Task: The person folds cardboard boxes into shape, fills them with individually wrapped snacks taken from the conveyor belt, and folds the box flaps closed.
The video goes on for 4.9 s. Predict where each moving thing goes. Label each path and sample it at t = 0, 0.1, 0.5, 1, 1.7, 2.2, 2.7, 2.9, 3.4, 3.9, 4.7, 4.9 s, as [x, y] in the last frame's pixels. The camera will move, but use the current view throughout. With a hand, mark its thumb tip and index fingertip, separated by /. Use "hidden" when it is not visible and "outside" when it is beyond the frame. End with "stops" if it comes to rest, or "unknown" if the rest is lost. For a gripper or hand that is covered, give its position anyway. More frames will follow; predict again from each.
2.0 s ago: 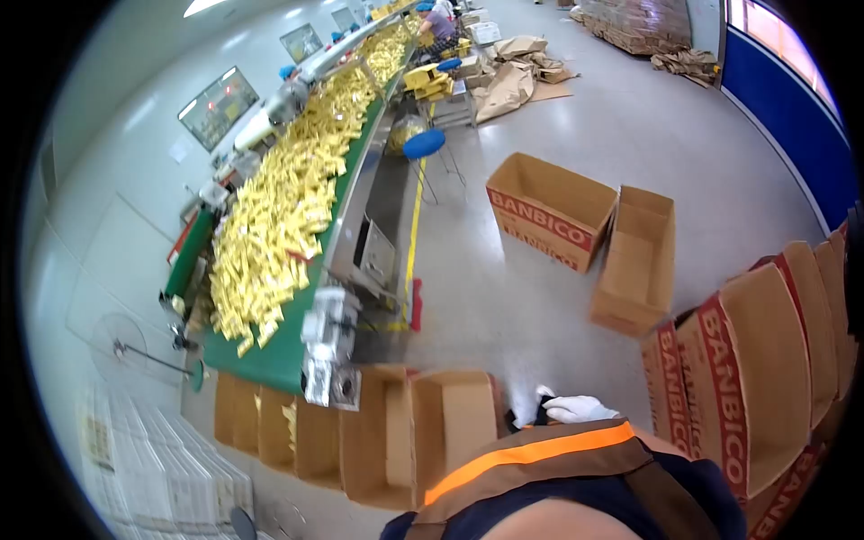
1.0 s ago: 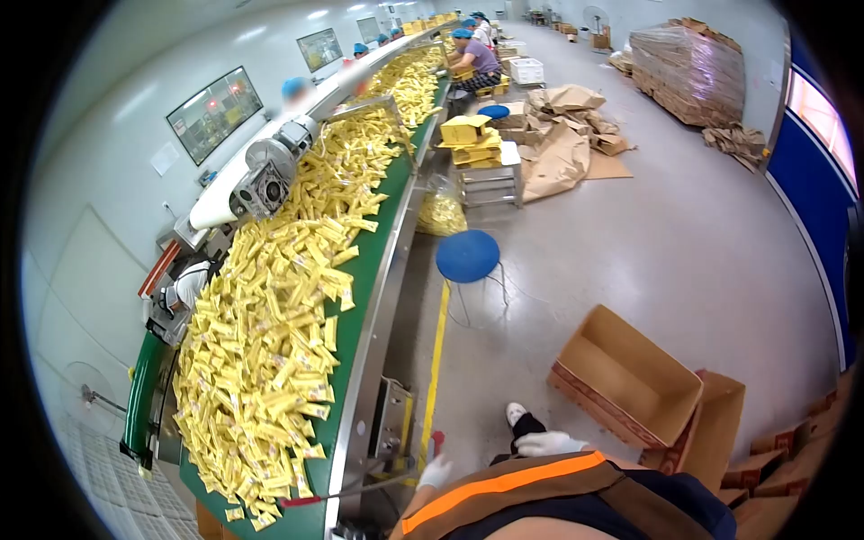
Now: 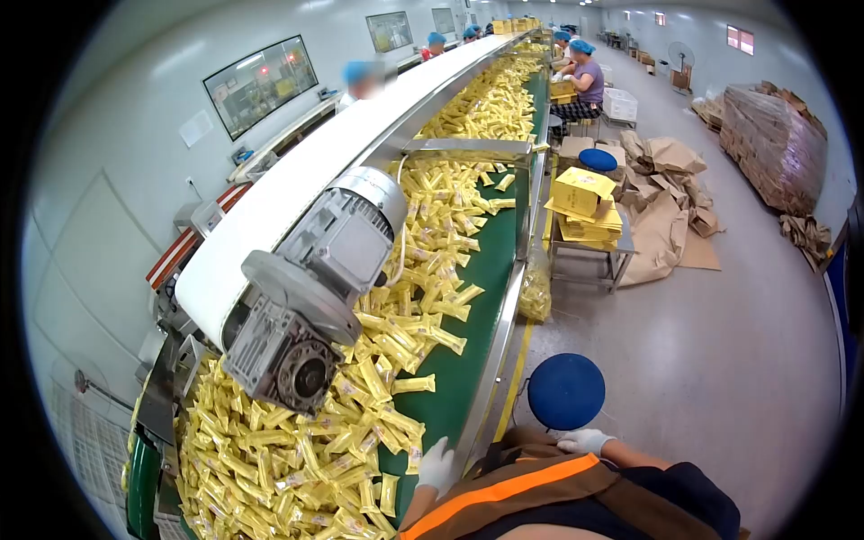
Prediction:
stack of flat yellow cartons: [587, 216] [587, 216] [587, 216] [587, 216] [587, 216] [587, 216] [587, 216] [587, 216] [587, 216] [583, 222] [592, 239] [591, 240]
left hand: [452, 452]/[445, 438] [450, 440]/[444, 428] [451, 435]/[445, 425] [453, 407]/[448, 397] [486, 344]/[479, 336] [484, 333]/[473, 325] [548, 347]/[539, 339] [543, 361]/[532, 358] [541, 357]/[534, 352] stops
right hand: [558, 447]/[559, 445] [552, 432]/[553, 431] [532, 408]/[534, 410] [529, 389]/[533, 387] [525, 330]/[529, 327] [533, 339]/[523, 337] [539, 338]/[530, 330] [548, 316]/[543, 309] [603, 247]/[601, 248] [610, 224]/[616, 231] [617, 234]/[610, 237] [610, 241]/[605, 241]

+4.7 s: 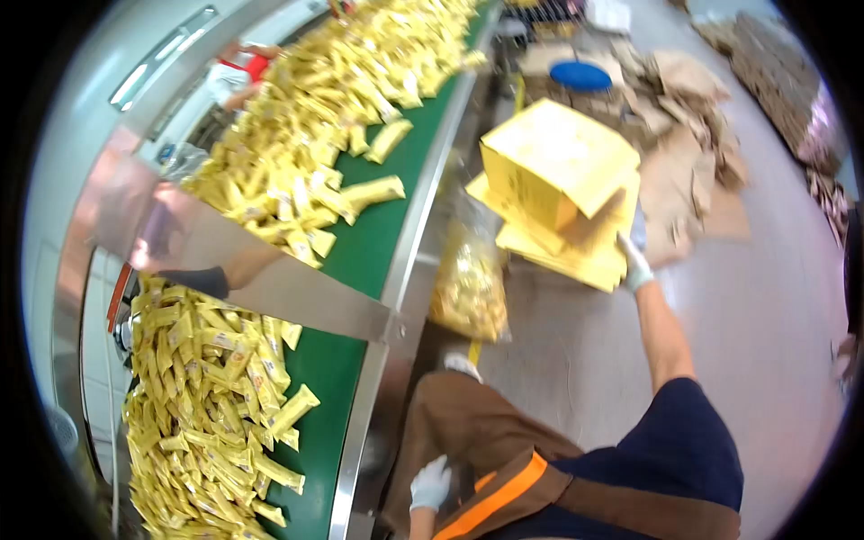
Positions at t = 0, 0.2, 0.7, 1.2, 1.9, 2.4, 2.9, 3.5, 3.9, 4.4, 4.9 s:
yellow printed cardboard box: [556, 162] [558, 164] [626, 376] [503, 484] [399, 537] [416, 503] [409, 518] [413, 509] [405, 537] outside outside
stack of flat yellow cartons: [567, 240] [566, 240] [520, 382] [396, 506] outside outside outside [479, 538] outside outside outside
left hand: [449, 471]/[443, 458] [449, 470]/[443, 457] [508, 443]/[502, 404] outside/[392, 524] outside outside outside outside/[367, 530] outside outside outside
right hand: [620, 234]/[605, 235] [603, 247]/[593, 240] [662, 382]/[640, 367] [551, 428]/[530, 416] [460, 481]/[449, 474] [488, 457]/[465, 440] [490, 459]/[475, 444] [442, 460]/[426, 436] [499, 499]/[450, 483] [436, 527]/[407, 478] [471, 520]/[438, 508]

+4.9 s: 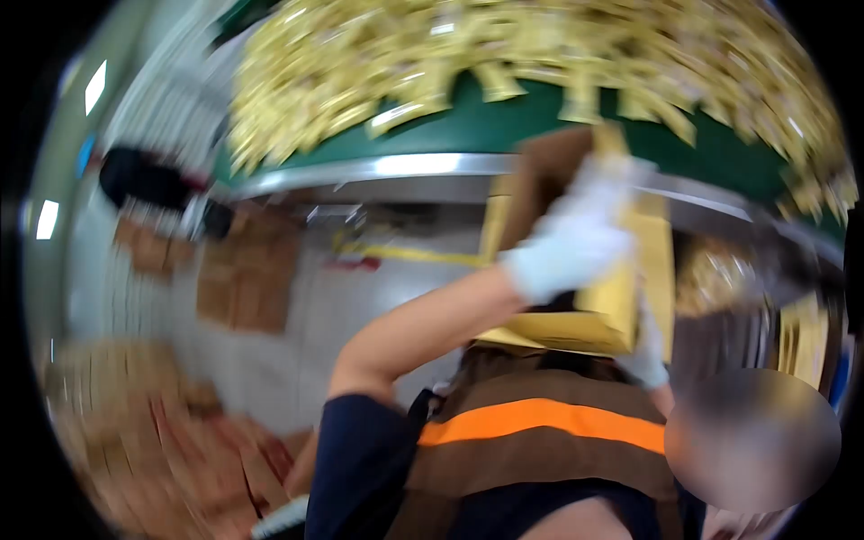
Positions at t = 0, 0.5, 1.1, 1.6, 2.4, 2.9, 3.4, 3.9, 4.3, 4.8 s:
yellow printed cardboard box: [574, 243] [626, 247] [621, 253] [617, 245] [590, 257] [592, 260] [594, 246] [587, 246] [601, 255] [597, 258]
left hand: [623, 245]/[624, 183] [710, 272]/[676, 193] [580, 356]/[628, 325] [597, 361]/[645, 339] [553, 370]/[591, 281] [568, 335]/[574, 255] [544, 310]/[541, 242] [569, 215]/[575, 144] [568, 177]/[576, 134] [546, 180]/[539, 137]
right hand: [604, 334]/[627, 293] [687, 166]/[677, 145] [661, 240]/[657, 220] [639, 266]/[659, 224] [594, 362]/[608, 301] [603, 395]/[605, 327] [618, 304]/[623, 250] [630, 265]/[645, 214] [705, 129]/[704, 117] [693, 85]/[709, 78]

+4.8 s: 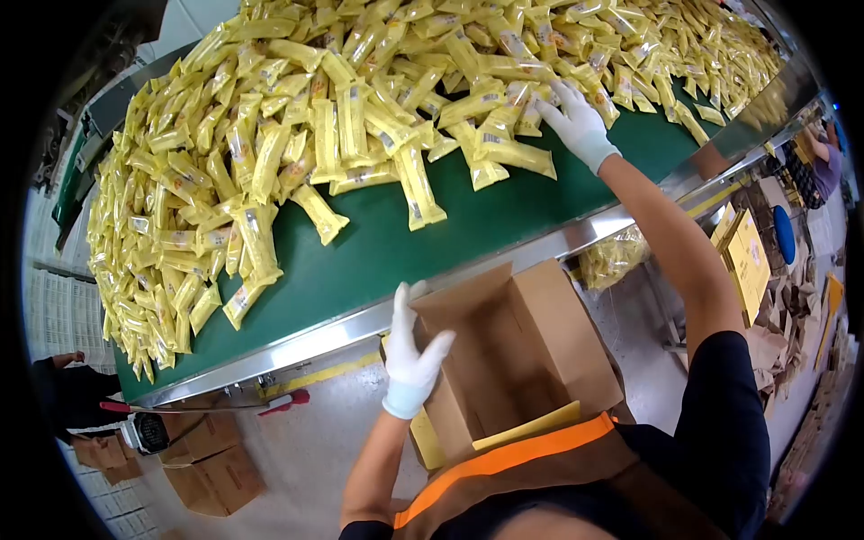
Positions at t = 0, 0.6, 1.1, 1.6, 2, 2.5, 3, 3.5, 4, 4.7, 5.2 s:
bunch of yellow wrapped snacks: hidden [414, 178] [480, 153] [428, 216] [440, 232] [432, 246] [437, 187] [437, 183] [385, 167] [431, 227] [453, 214]
bunch of yellow wrapped snacks: [516, 154] [538, 218] [557, 234] [518, 205] [555, 202] [540, 146] [564, 136] [555, 142] [572, 185] [549, 179] [500, 206]
left hand: [421, 329]/[392, 283] [407, 209]/[401, 161] [469, 188]/[464, 127] [420, 245]/[418, 191] [428, 260]/[429, 212] [432, 276]/[414, 209] [437, 217]/[422, 162] [444, 218]/[434, 161] [419, 206]/[366, 148] [431, 279]/[420, 188] [463, 232]/[435, 155]
right hand: [541, 105]/[555, 80] [492, 159]/[491, 119] [571, 246]/[565, 216] [528, 219]/[531, 193] [563, 228]/[559, 187] [528, 159]/[542, 130] [569, 165]/[575, 120] [573, 177]/[566, 123] [589, 221]/[580, 162] [562, 214]/[548, 143] [516, 243]/[492, 181]

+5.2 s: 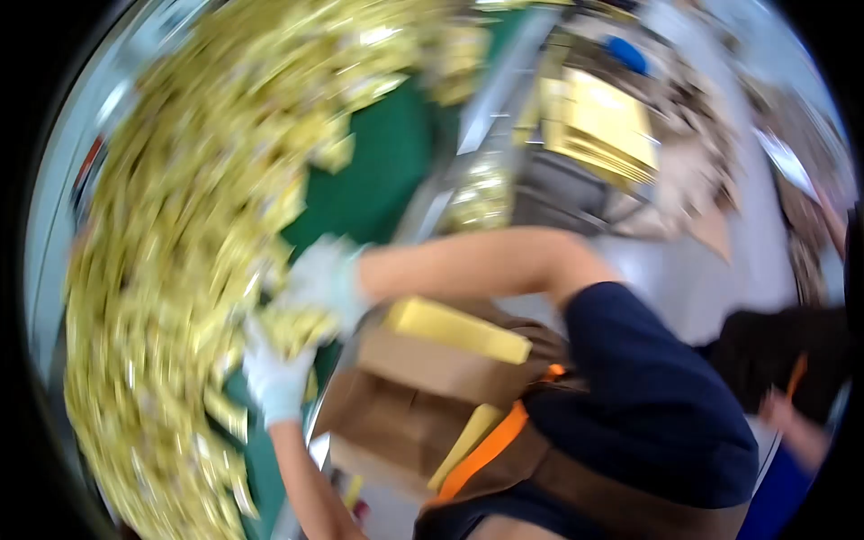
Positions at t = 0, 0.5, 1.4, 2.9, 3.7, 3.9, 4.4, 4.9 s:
bunch of yellow wrapped snacks: [290, 344] [286, 338] [404, 413] [400, 390] stops
bunch of yellow wrapped snacks: [304, 321] [317, 301] [417, 403] [450, 418] stops
bunch of yellow wrapped snacks: hidden hidden hidden [242, 415] [273, 432] [275, 430] [285, 430] [273, 387]
bunch of yellow wrapped snacks: hidden hidden hidden [220, 309] [301, 225] [275, 250] [331, 251] [295, 209]
left hand: [307, 350]/[242, 317] [302, 355]/[242, 313] [417, 432]/[392, 372] [258, 430]/[223, 415] [291, 452]/[257, 432] [292, 446]/[256, 426] [302, 449]/[265, 427] [290, 417]/[246, 370]
right hand: [342, 334]/[288, 302] [350, 322]/[289, 283] [418, 452]/[410, 435] [254, 334]/[221, 321] [317, 250]/[301, 216] [282, 266]/[276, 231] [354, 265]/[340, 231] [254, 220]/[276, 196]

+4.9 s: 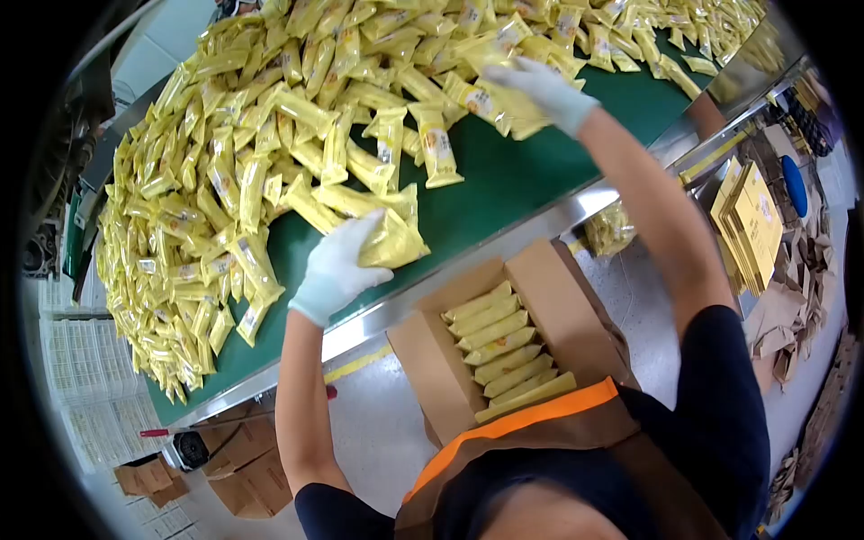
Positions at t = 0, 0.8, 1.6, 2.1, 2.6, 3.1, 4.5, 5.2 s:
bunch of yellow wrapped snacks: [391, 240] [404, 264] [304, 283] [376, 233] [340, 279] [455, 352] [486, 318] [486, 318]
bunch of yellow wrapped snacks: [520, 105] [514, 157] [514, 169] [490, 175] [543, 175] [504, 348] [509, 372] [509, 372]
yellow wrapped snacks: hidden hidden hidden hidden hidden hidden [350, 236] [441, 167]
yellow wrapped snacks: hidden hidden hidden hidden hidden hidden [417, 201] [469, 222]
left hand: [386, 278]/[373, 209] [405, 297]/[392, 241] [326, 290]/[286, 250] [394, 272]/[347, 210] [359, 305]/[290, 256] [452, 406]/[435, 296] [344, 275]/[335, 243] [427, 200]/[429, 151]
right hand: [485, 86]/[500, 83] [495, 178]/[502, 148] [533, 209]/[531, 149] [519, 220]/[509, 155] [568, 219]/[534, 147] [497, 380]/[467, 375] [398, 210]/[369, 189] [501, 220]/[485, 193]

